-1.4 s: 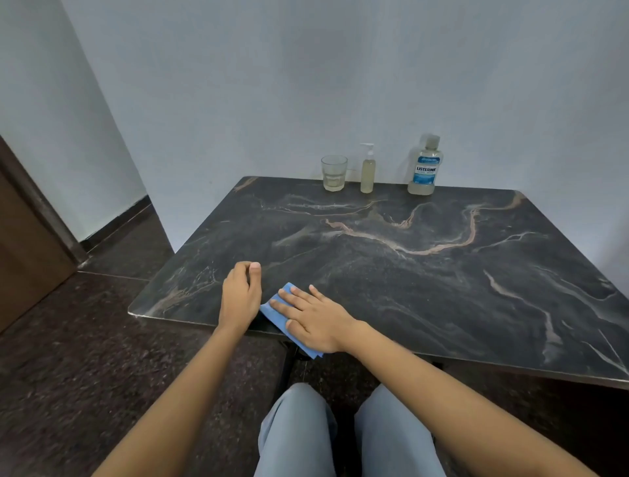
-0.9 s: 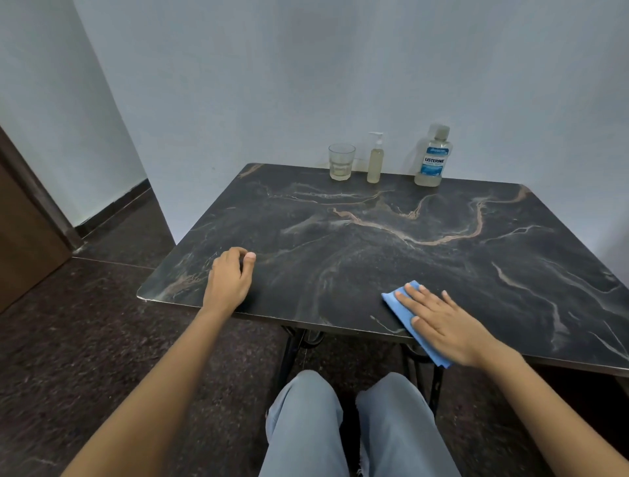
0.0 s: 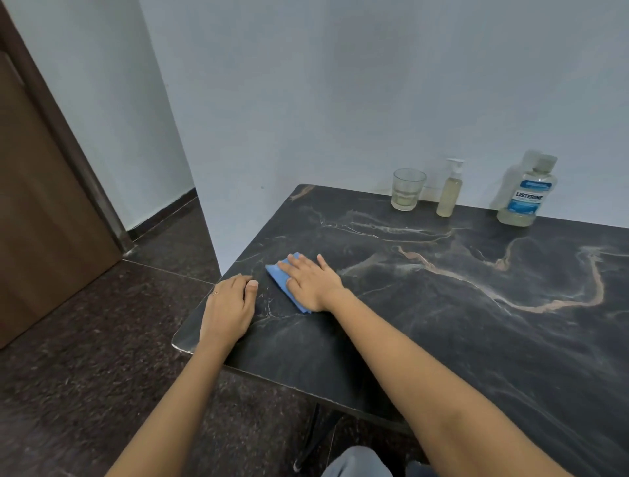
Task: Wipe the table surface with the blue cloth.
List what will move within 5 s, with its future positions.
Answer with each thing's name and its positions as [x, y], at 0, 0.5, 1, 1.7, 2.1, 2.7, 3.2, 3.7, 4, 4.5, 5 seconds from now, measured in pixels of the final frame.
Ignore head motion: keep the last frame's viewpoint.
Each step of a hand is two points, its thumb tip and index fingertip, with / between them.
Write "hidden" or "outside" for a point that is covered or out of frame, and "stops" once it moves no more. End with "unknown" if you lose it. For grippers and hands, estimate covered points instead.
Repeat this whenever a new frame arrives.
blue cleaning cloth: [290, 282] [416, 258] [349, 378] [375, 236] [472, 251] outside [424, 379] [618, 379] outside [468, 428] [387, 379]
left hand: [251, 282]/[252, 286] [253, 282]/[252, 285] [270, 274]/[277, 278] [339, 262]/[334, 265] [376, 276]/[366, 277] [422, 312]/[408, 304] [392, 328]/[384, 323] [460, 353]/[449, 343] [456, 350]/[450, 341] [396, 310]/[404, 303] [314, 280]/[322, 276]
right hand: [291, 277]/[283, 260] [420, 256]/[417, 242] [351, 382]/[341, 346] [381, 231]/[379, 219] [480, 246]/[481, 234] outside [424, 377]/[423, 338] outside outside [436, 460]/[457, 380] [385, 363]/[362, 343]

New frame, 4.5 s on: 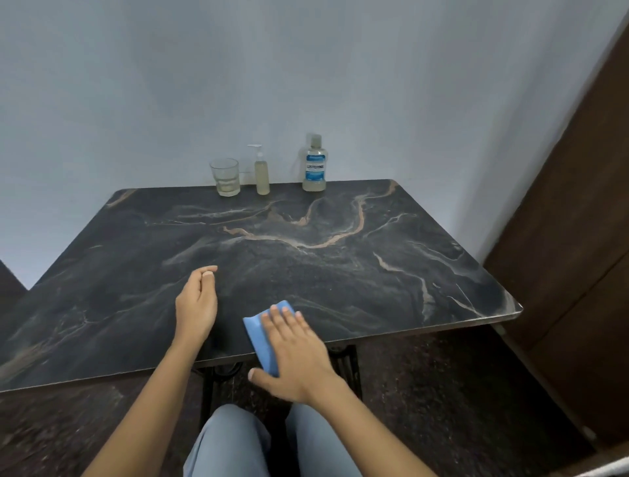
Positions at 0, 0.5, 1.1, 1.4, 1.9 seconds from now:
blue cleaning cloth: [269, 336] [204, 327] [187, 202] [168, 178] [168, 193]
left hand: [204, 273]/[216, 267] [124, 271]/[138, 267] [142, 231]/[150, 236] [150, 225]/[153, 228] [151, 224]/[153, 225]
right hand: [247, 367]/[261, 308] [198, 315]/[180, 309] [190, 196]/[181, 192] [176, 173]/[169, 174] [170, 196]/[171, 199]

